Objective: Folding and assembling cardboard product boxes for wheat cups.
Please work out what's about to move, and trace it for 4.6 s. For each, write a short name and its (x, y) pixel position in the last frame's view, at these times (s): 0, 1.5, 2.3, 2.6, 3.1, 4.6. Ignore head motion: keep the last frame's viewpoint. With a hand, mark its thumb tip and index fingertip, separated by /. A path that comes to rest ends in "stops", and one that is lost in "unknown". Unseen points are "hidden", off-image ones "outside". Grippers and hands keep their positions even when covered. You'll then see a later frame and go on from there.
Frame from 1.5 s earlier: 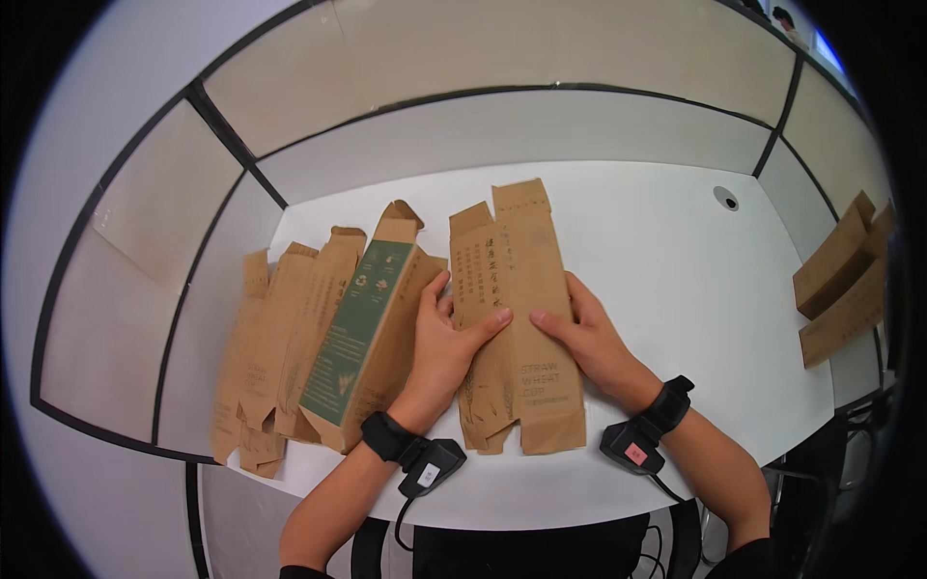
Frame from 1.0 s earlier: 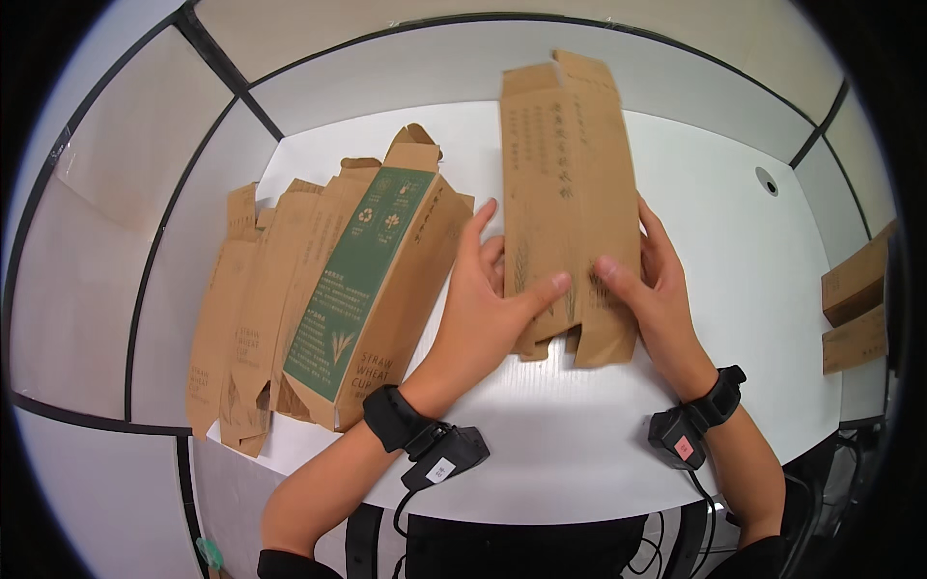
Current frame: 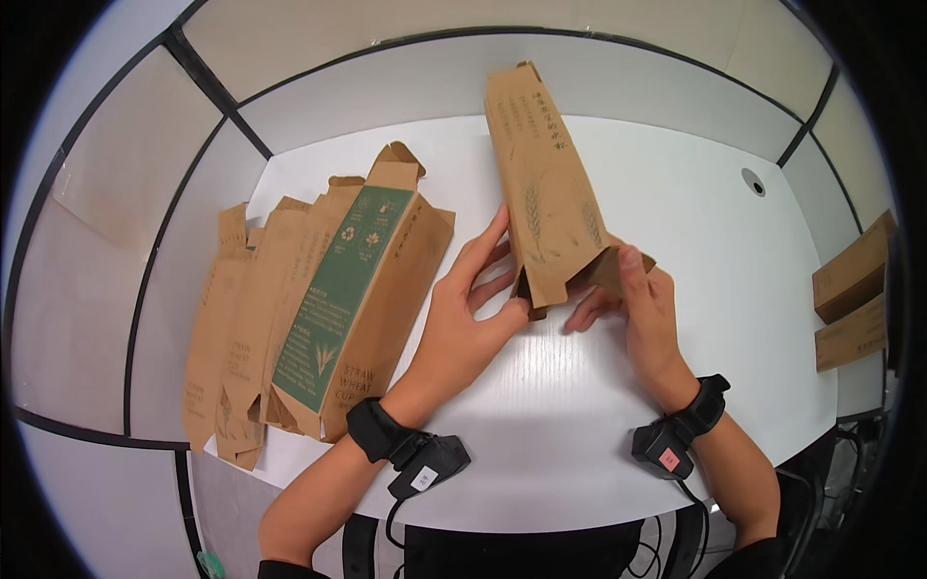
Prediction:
brown cardboard cup box: (550, 188) (542, 207) (532, 211) (522, 206) (524, 209) (562, 214)
left hand: (529, 299)/(504, 200) (537, 302)/(535, 294) (532, 298)/(524, 293) (521, 283)/(482, 225) (506, 278)/(489, 230) (527, 308)/(518, 229)
right hand: (628, 237)/(581, 221) (576, 295)/(558, 296) (559, 311)/(549, 297) (583, 318)/(561, 304) (584, 304)/(575, 261) (547, 338)/(576, 256)

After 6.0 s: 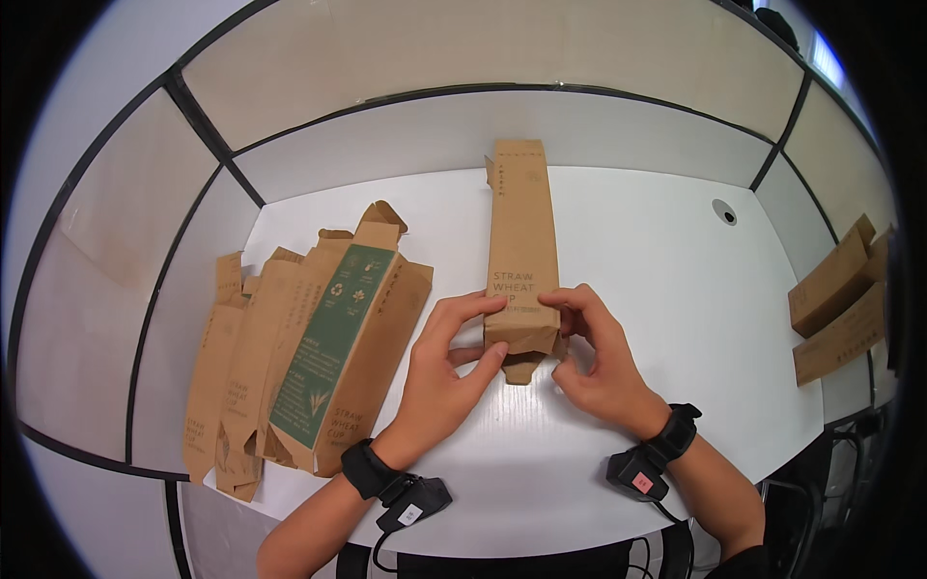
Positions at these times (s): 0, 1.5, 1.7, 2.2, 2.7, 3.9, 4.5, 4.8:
brown cardboard cup box: (521, 249) (521, 245) (527, 246) (527, 250) (527, 252) (748, 183) (772, 203) (764, 194)
left hand: (507, 349)/(508, 296) (512, 359)/(515, 311) (514, 361)/(524, 313) (509, 357)/(502, 312) (510, 359)/(501, 314) (526, 374)/(530, 343) (524, 378)/(530, 347) (523, 377)/(527, 351)
right hand: (565, 353)/(546, 298) (547, 342)/(554, 298) (557, 338)/(565, 296) (533, 361)/(545, 311) (530, 363)/(546, 314) (733, 242)/(766, 229) (741, 226)/(766, 223) (735, 223)/(755, 218)

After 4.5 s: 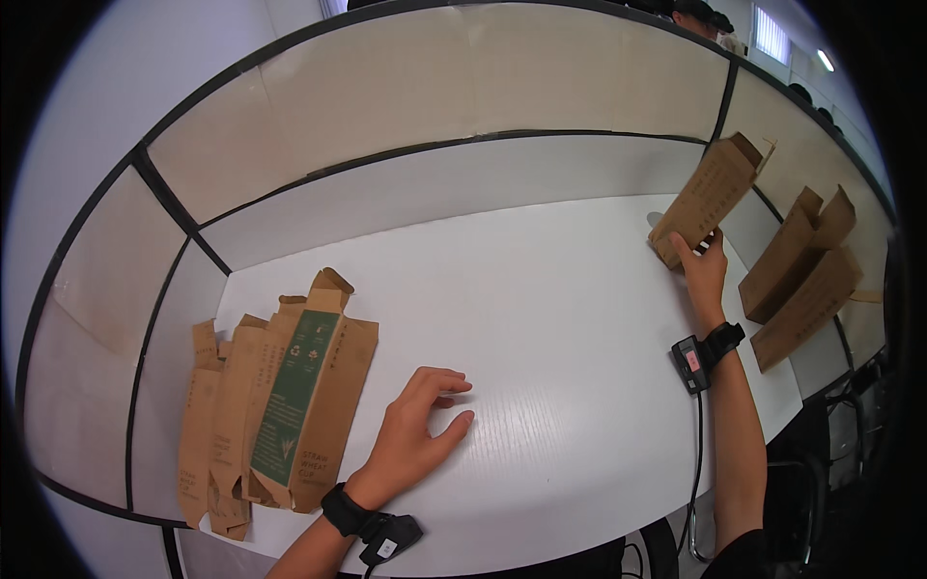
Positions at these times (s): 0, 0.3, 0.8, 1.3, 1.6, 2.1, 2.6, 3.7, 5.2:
brown cardboard cup box: (707, 200) (697, 193) (582, 233) (439, 302) (434, 303) (406, 313) (422, 309) (431, 311) (429, 321)
left hand: (467, 413)/(467, 385) (465, 412)/(465, 388) (463, 412)/(455, 375) (475, 410)/(432, 343) (483, 420)/(453, 362) (489, 420)/(436, 362) (467, 412)/(429, 357) (468, 407)/(441, 341) (471, 415)/(447, 376)
right hand: (676, 230)/(704, 220) (670, 229)/(693, 219) (613, 237)/(575, 244) (481, 409)/(498, 313) (487, 404)/(507, 325) (493, 422)/(493, 337) (494, 412)/(484, 360) (494, 425)/(471, 362) (494, 410)/(472, 353)

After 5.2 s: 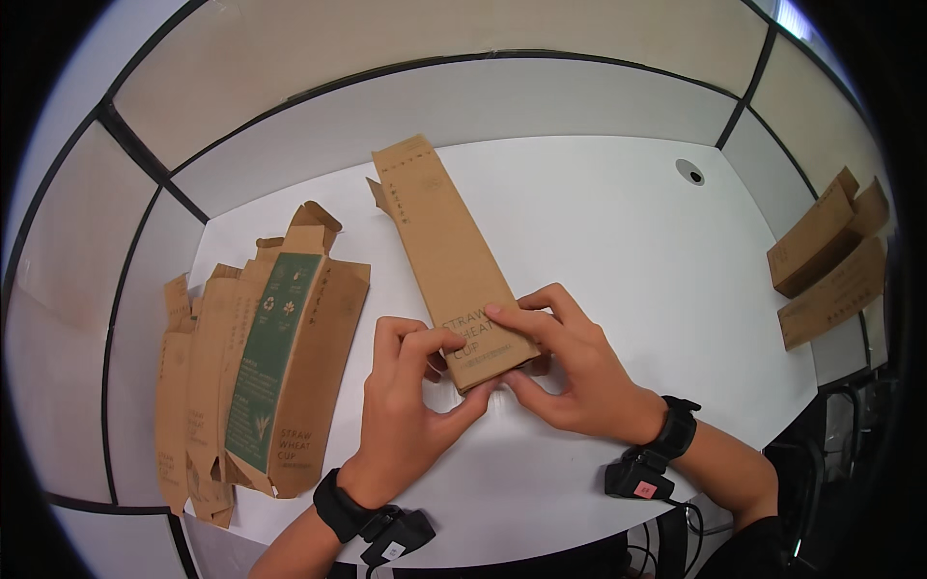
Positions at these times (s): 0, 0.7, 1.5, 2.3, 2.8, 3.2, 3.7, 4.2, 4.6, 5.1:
brown cardboard cup box: (450, 263) (445, 265) (436, 279) (668, 129) (803, 173) stops
brown cardboard cup box with green panel: (297, 359) (297, 359) (297, 359) (297, 359) (297, 359) (307, 336) (414, 272) (453, 241) (476, 244) (467, 225)
left hand: (484, 379)/(458, 334) (474, 381)/(489, 349) (459, 353)/(396, 283) (481, 353)/(464, 277) (465, 353)/(466, 308) (324, 364)/(293, 332) (381, 295)/(406, 298) (421, 270)/(431, 247) (478, 307)/(432, 236) (463, 327)/(438, 236)
right hand: (514, 375)/(491, 305) (510, 376)/(492, 304) (505, 364)/(501, 284) (624, 225)/(658, 183) (703, 231)/(727, 221) (737, 219)/(746, 205) (501, 280)/(499, 241) (491, 279)/(503, 229) (518, 264)/(491, 248) (505, 284)/(528, 201)

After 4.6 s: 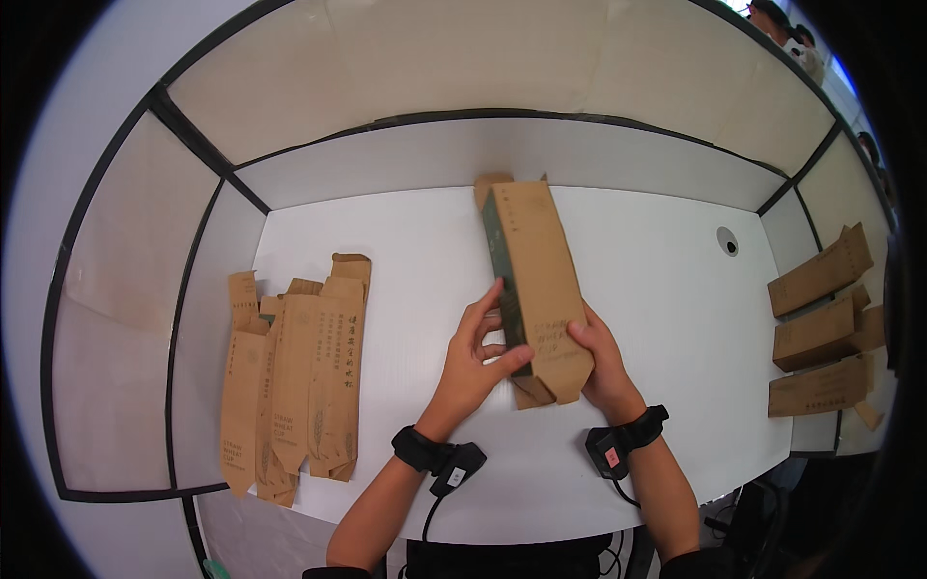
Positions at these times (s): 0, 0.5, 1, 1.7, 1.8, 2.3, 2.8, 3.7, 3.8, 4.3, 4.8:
brown cardboard cup box with green panel: (535, 289) (531, 275) (527, 269) (529, 267) (533, 268) (522, 269) (525, 268) (524, 263) stops
left hand: (532, 348)/(497, 275) (514, 358)/(506, 282) (507, 346)/(495, 283) (518, 354)/(498, 287) (524, 357)/(502, 287) (501, 337)/(488, 283) (517, 352)/(493, 289) (503, 350)/(490, 293) (505, 350)/(492, 293) (516, 350)/(499, 292) (498, 346)/(489, 296)
right hand: (567, 318)/(544, 291) (558, 338)/(584, 261) (533, 366)/(565, 269) (531, 356)/(558, 280) (533, 355)/(558, 284) (534, 361)/(556, 278) (524, 369)/(555, 281) (531, 361)/(555, 282) (531, 358)/(554, 284) (557, 367)/(559, 296) (524, 369)/(553, 299)

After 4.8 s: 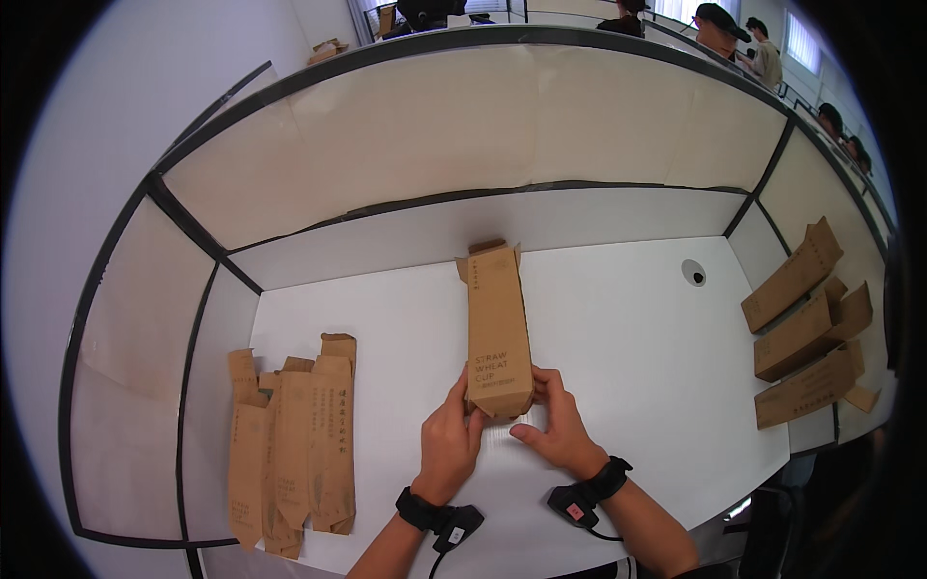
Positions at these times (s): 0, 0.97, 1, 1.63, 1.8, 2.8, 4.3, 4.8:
brown cardboard cup box with green panel: (498, 330) (503, 334) (505, 333) (508, 331) (507, 332) (508, 345) (495, 348) (542, 345)
left hand: (477, 408)/(463, 365) (483, 410)/(474, 377) (486, 411)/(475, 376) (491, 411)/(477, 379) (499, 411)/(478, 374) (489, 388)/(475, 361) (480, 402)/(468, 389) (488, 434)/(490, 406)
right hand: (501, 426)/(524, 360) (517, 407)/(538, 379) (517, 407)/(539, 379) (506, 413)/(541, 379) (510, 401)/(541, 379) (519, 379)/(542, 357) (508, 397)/(534, 368) (547, 361)/(543, 343)

